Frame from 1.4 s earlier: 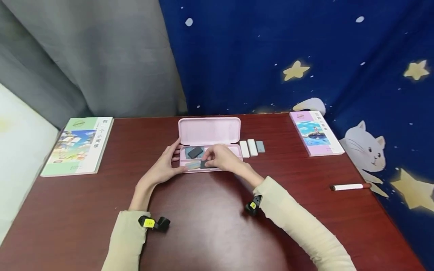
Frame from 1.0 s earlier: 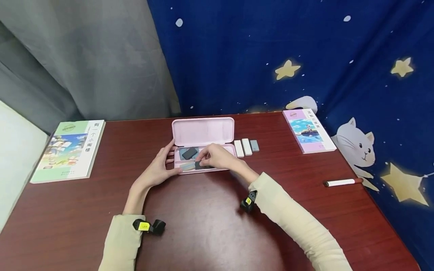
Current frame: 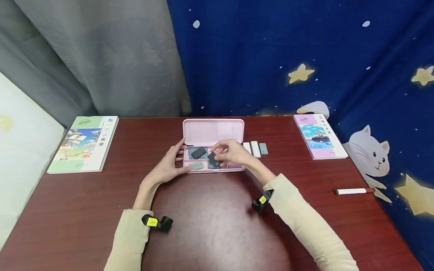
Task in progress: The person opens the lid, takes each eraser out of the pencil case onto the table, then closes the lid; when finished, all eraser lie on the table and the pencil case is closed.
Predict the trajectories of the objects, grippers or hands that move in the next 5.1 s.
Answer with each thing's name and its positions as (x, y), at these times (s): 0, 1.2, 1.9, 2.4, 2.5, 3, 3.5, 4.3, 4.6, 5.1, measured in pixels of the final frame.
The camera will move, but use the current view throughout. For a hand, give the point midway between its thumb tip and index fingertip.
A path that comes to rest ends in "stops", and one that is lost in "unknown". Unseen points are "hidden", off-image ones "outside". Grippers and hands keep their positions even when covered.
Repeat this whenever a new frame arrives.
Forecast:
black eraser: (214, 159) (234, 154) (256, 146) (269, 147) stops
right hand: (209, 156) (232, 151) (255, 143) (268, 144) (270, 143) (271, 144) (271, 145) (272, 145) (272, 142) (248, 145)

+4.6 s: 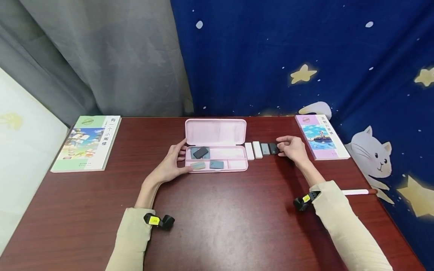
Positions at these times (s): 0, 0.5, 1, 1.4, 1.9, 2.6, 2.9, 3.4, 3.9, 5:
blue-gray eraser: (216, 164) (216, 164) (216, 164) (216, 164) (216, 164) (215, 166) (215, 165) (215, 165) (217, 162) (229, 158)
right hand: (274, 143) (250, 145) (220, 156) (215, 159) (211, 162) (210, 164) (210, 165) (210, 164) (210, 158) (224, 154)

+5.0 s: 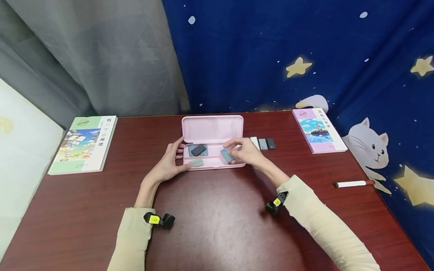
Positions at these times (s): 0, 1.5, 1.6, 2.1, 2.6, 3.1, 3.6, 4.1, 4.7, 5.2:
blue-gray eraser: (227, 155) (268, 147) (270, 146) (278, 144) stops
right hand: (222, 151) (265, 142) (268, 141) (276, 139) (278, 139) (277, 139) (277, 139) (279, 139) (255, 137) (207, 147)

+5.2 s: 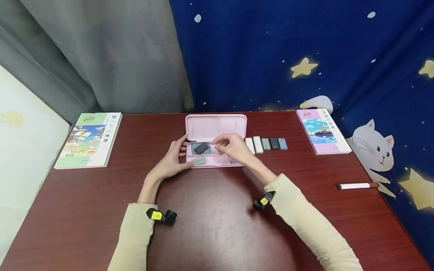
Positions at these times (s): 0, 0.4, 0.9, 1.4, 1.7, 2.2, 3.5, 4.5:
light gray-green eraser: (199, 161) (199, 161) (197, 162) (197, 162) (197, 163) (199, 160) (219, 153) (251, 154)
right hand: (210, 146) (196, 156) (192, 158) (192, 160) (192, 160) (192, 158) (213, 149) (247, 150)

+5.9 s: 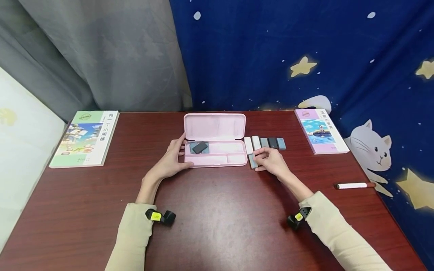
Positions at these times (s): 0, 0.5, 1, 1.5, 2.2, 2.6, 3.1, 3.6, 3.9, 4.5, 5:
right hand: (250, 157) (249, 157) (250, 158) (250, 157) (234, 149) (213, 148) (201, 144) (197, 145) (197, 145) (194, 145) (187, 148)

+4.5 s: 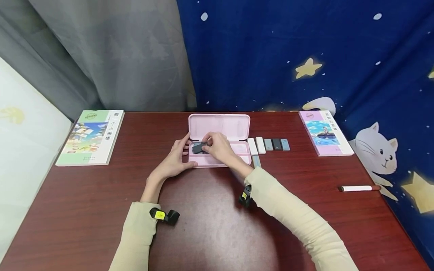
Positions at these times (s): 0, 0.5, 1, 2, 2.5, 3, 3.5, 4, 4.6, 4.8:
black eraser: (199, 148) (199, 149) (202, 148) (213, 148) (226, 146) (238, 148) (250, 152) (263, 155) (266, 161) (266, 161)
right hand: (198, 145) (192, 148) (196, 143) (210, 144) (223, 142) (236, 144) (249, 148) (262, 151) (266, 158) (266, 158)

